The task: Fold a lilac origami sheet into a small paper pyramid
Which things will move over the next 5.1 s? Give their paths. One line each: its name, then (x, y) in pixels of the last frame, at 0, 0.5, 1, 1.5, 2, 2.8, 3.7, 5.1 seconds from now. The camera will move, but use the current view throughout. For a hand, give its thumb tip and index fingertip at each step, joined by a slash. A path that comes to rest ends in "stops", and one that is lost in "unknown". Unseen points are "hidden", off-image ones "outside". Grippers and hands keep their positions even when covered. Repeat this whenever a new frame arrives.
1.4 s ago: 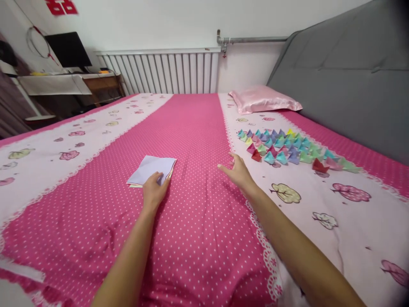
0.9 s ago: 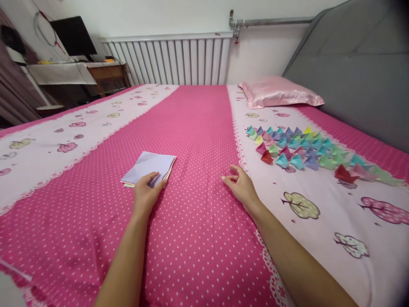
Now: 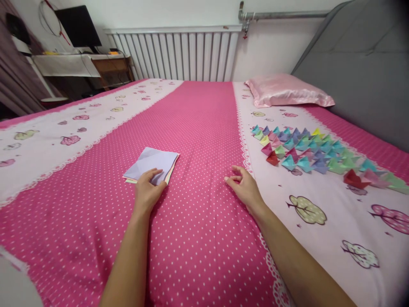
left hand: (163, 181)/(162, 171) (164, 180)/(162, 171) (156, 175)/(158, 170) (155, 183)/(158, 173) (160, 183)/(162, 171) (162, 180)/(158, 172) (163, 180)/(159, 173) (157, 180)/(158, 181)

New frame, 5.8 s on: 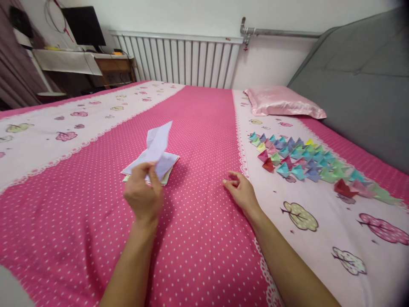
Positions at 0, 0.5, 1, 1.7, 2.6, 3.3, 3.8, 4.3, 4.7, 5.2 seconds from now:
lilac origami sheet: (157, 145) (218, 188) (220, 191) (222, 185) (218, 192) (222, 190) (225, 197) (225, 195) (220, 197) (222, 190)
left hand: (155, 170)/(154, 166) (235, 216)/(234, 219) (227, 208)/(214, 187) (227, 213)/(213, 186) (225, 217)/(200, 188) (200, 199)/(211, 194) (210, 212)/(218, 203) (204, 201)/(212, 197) (205, 203)/(210, 198) (203, 197)/(205, 198)
right hand: (224, 179)/(228, 172) (230, 183)/(234, 170) (228, 180)/(234, 164) (203, 190)/(202, 177) (233, 189)/(237, 174) (245, 201)/(233, 187) (238, 205)/(235, 198) (239, 205)/(236, 198) (238, 203)/(235, 199) (237, 198)/(238, 200)

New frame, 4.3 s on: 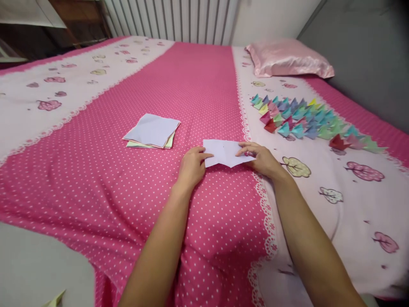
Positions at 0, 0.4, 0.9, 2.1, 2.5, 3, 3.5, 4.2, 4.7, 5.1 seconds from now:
lilac origami sheet: (226, 153) (222, 155) (223, 148) (218, 147) (216, 151) (217, 151) (217, 149) (226, 140) (207, 146) (217, 155)
left hand: (206, 159)/(214, 156) (207, 161)/(211, 156) (205, 156)/(207, 157) (223, 169)/(215, 151) (225, 168)/(207, 149) (221, 164)/(195, 145) (208, 154)/(193, 144) (212, 144)/(223, 152) (206, 145)/(210, 145) (215, 152)/(219, 153)
right hand: (238, 161)/(236, 155) (238, 159)/(235, 156) (237, 155)/(238, 157) (215, 165)/(213, 148) (218, 164)/(222, 146) (222, 164)/(231, 143) (237, 152)/(230, 142) (247, 144)/(247, 141) (224, 160)/(216, 156) (224, 156)/(219, 154)

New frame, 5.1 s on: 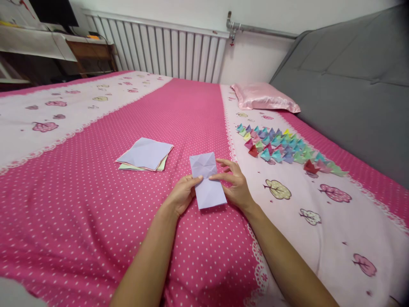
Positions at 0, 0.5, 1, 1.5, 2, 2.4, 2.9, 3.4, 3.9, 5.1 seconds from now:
lilac origami sheet: (208, 180) (212, 170) (218, 183) (216, 184) (219, 192) (218, 189) (215, 181) (214, 170) (211, 174) (209, 169)
left hand: (206, 177)/(210, 177) (211, 182)/(217, 177) (218, 190)/(222, 193) (211, 177)/(211, 180) (215, 182)/(214, 181) (213, 181)/(213, 181) (206, 175)/(205, 175) (204, 172)/(202, 172) (214, 183)/(212, 186) (214, 180)/(211, 177)
right hand: (214, 180)/(210, 178) (215, 177)/(213, 174) (216, 179)/(220, 164) (218, 178)/(216, 172) (216, 181)/(215, 181) (220, 179)/(218, 179) (231, 172)/(230, 171) (218, 179)/(216, 172) (219, 178)/(218, 172) (216, 178)/(219, 165)

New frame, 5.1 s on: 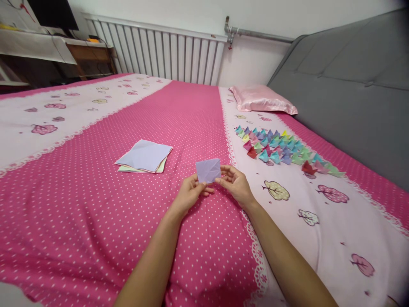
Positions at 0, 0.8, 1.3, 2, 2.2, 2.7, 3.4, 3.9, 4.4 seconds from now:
left hand: (213, 182)/(210, 179) (208, 189)/(212, 180) (208, 190)/(213, 184) (212, 184)/(210, 174) (207, 178)/(210, 173) (199, 174)/(204, 172) (202, 177)/(206, 172) (204, 178)/(208, 172) (203, 177)/(210, 175)
right hand: (216, 179)/(218, 167) (219, 178)/(221, 164) (219, 179)/(218, 165) (222, 178)/(216, 174) (225, 177)/(217, 174) (219, 182)/(211, 181) (217, 183)/(211, 178) (213, 186)/(209, 181) (216, 178)/(218, 178)

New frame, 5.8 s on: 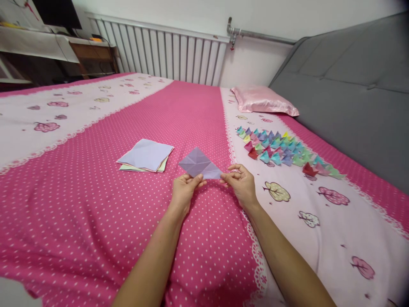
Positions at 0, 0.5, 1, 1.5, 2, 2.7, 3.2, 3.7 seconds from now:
lilac origami sheet: (200, 165) (209, 170) (204, 168) (199, 165) (207, 171) (216, 172) (207, 174) (213, 170)
left hand: (205, 174)/(202, 176) (213, 179)/(210, 175) (211, 179)/(206, 181) (206, 175)/(201, 178) (203, 174)/(200, 170) (208, 177)/(207, 168) (208, 179)/(206, 171) (217, 184)/(215, 172)
right hand: (222, 174)/(229, 170) (214, 182)/(218, 166) (219, 179)/(224, 165) (232, 171)/(237, 163) (219, 183)/(226, 156) (223, 181)/(222, 176) (218, 183)/(214, 178) (221, 176)/(219, 175)

